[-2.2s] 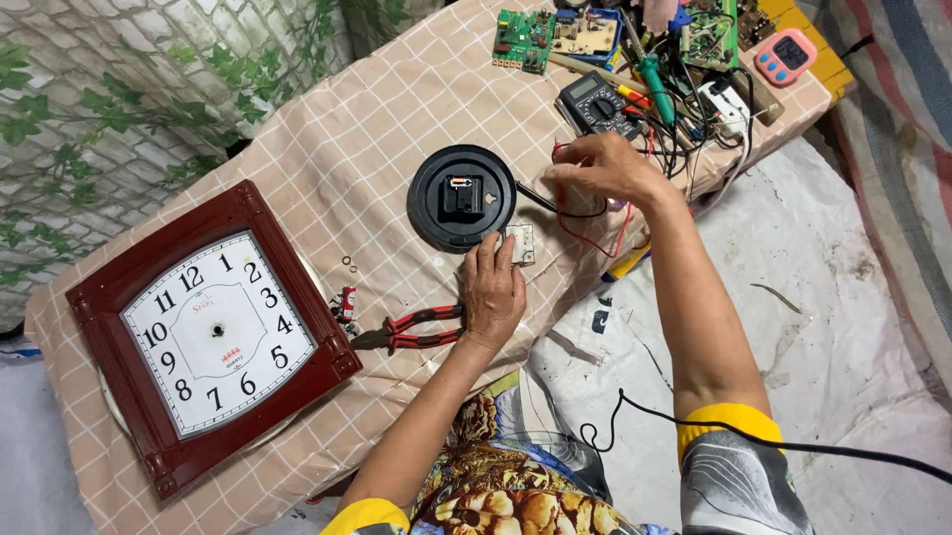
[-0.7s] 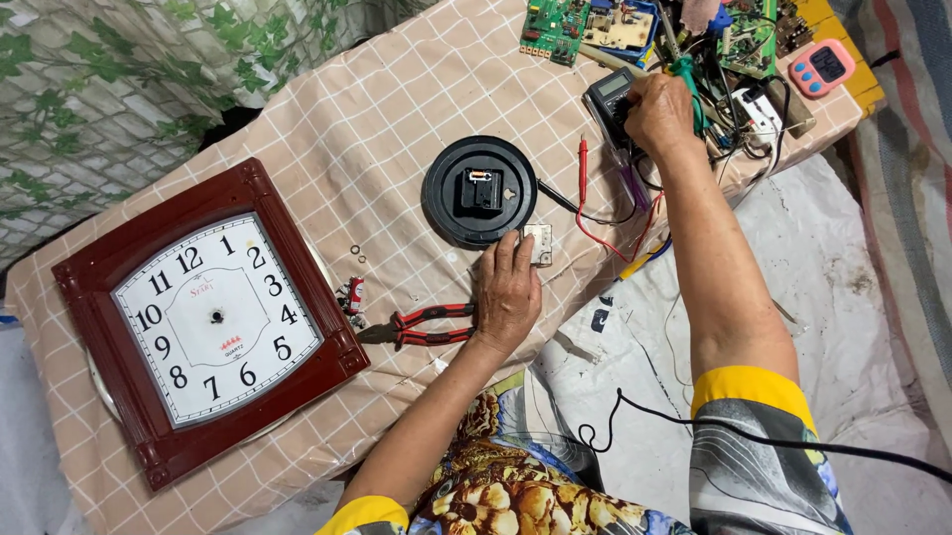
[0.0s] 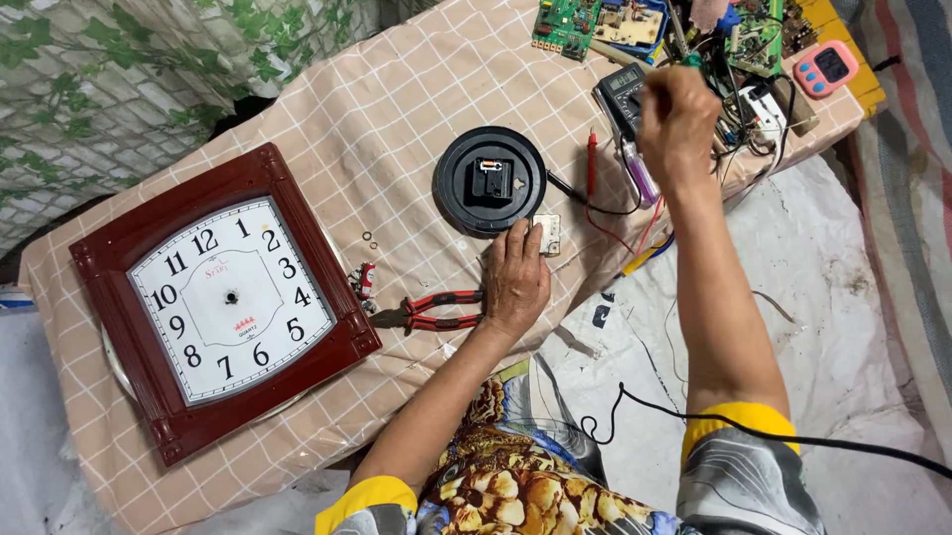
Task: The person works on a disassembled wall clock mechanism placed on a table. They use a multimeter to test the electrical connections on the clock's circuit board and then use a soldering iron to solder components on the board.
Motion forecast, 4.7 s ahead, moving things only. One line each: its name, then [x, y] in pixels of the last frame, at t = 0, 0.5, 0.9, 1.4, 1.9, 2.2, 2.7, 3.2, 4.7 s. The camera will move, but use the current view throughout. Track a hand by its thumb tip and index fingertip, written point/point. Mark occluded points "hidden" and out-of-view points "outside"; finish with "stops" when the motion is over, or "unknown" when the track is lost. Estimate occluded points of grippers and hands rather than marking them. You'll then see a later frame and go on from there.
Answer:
red multimeter probe: [591, 160] [614, 148] [603, 160] [574, 176] [488, 198] [482, 183] [505, 211] [521, 211] [511, 183]
black multimeter probe: [565, 187] [578, 186] [604, 189] [595, 207] [550, 257] [713, 247] [538, 255] [516, 206] [481, 177]
left hand: [538, 258]/[539, 224] [540, 258]/[541, 226] [543, 261]/[543, 231] [545, 242]/[540, 219] [488, 192]/[489, 179] [482, 177]/[480, 164] [526, 208]/[526, 195] [532, 229]/[533, 203] [463, 180]/[479, 166]
right hand: [657, 85]/[651, 85] [576, 197]/[590, 173] [602, 192]/[609, 178] [588, 205]/[591, 187] [553, 245]/[547, 225] [706, 241]/[712, 215] [521, 244]/[528, 223] [518, 212]/[520, 192] [519, 199]/[515, 186]

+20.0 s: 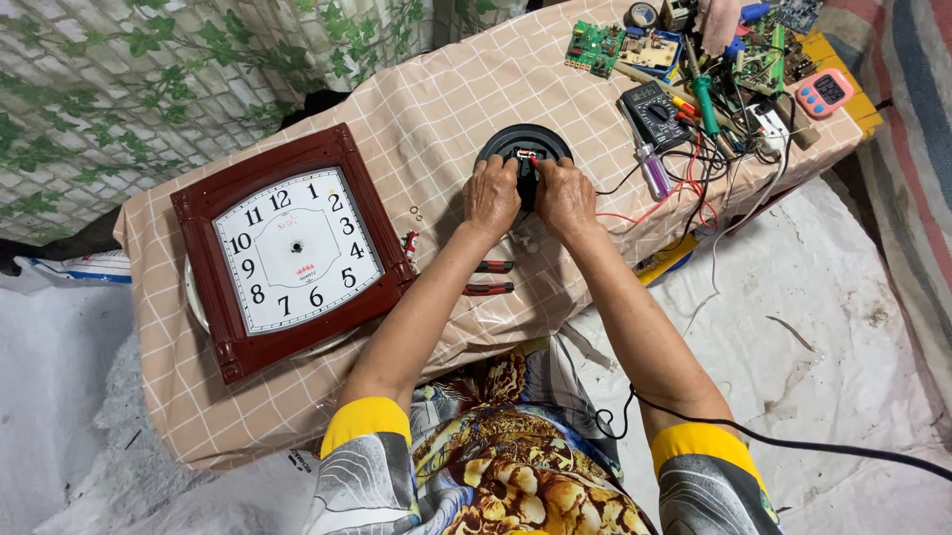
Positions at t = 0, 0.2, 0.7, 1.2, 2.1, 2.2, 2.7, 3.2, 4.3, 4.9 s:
red multimeter probe: [535, 162] [535, 163] [534, 162] [534, 162] [533, 163] [535, 160] [534, 159] [531, 160] [557, 166] [742, 119]
black multimeter probe: hidden hidden hidden hidden hidden hidden hidden hidden [546, 177] [719, 133]
left hand: [509, 180]/[512, 171] [509, 178]/[512, 168] [507, 177]/[511, 169] [509, 180]/[510, 174] [508, 175]/[512, 162] [508, 176]/[511, 161] [508, 177]/[511, 164] [507, 171]/[509, 167] [548, 202]/[537, 165] [534, 220]/[526, 165]
right hand: [545, 176]/[535, 169] [546, 178]/[536, 168] [545, 180]/[535, 171] [544, 175]/[534, 170] [543, 178]/[535, 171] [545, 174]/[537, 168] [543, 174]/[534, 167] [543, 176]/[535, 169] [560, 186]/[560, 176] [723, 130]/[717, 126]

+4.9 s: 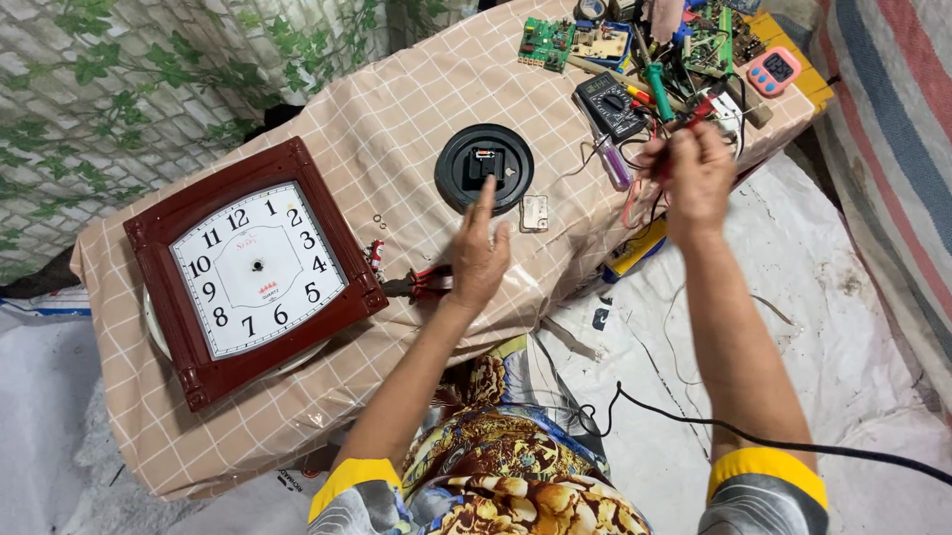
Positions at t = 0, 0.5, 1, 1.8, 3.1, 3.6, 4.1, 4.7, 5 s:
red multimeter probe: [696, 116] [691, 50] [687, 1] [642, 27] [553, 75] stops
black multimeter probe: [677, 131] hidden hidden hidden [563, 60] stops
left hand: [503, 229]/[489, 175] [418, 193]/[408, 159] [423, 185]/[401, 152] [426, 188]/[404, 153] stops
right hand: [679, 128]/[673, 124] [912, 13]/[901, 16] [705, 39]/[696, 1] [659, 44]/[654, 32] [625, 96]/[616, 83] [606, 102]/[618, 97] [608, 102]/[618, 94] [610, 103]/[620, 93] [646, 88]/[648, 85]

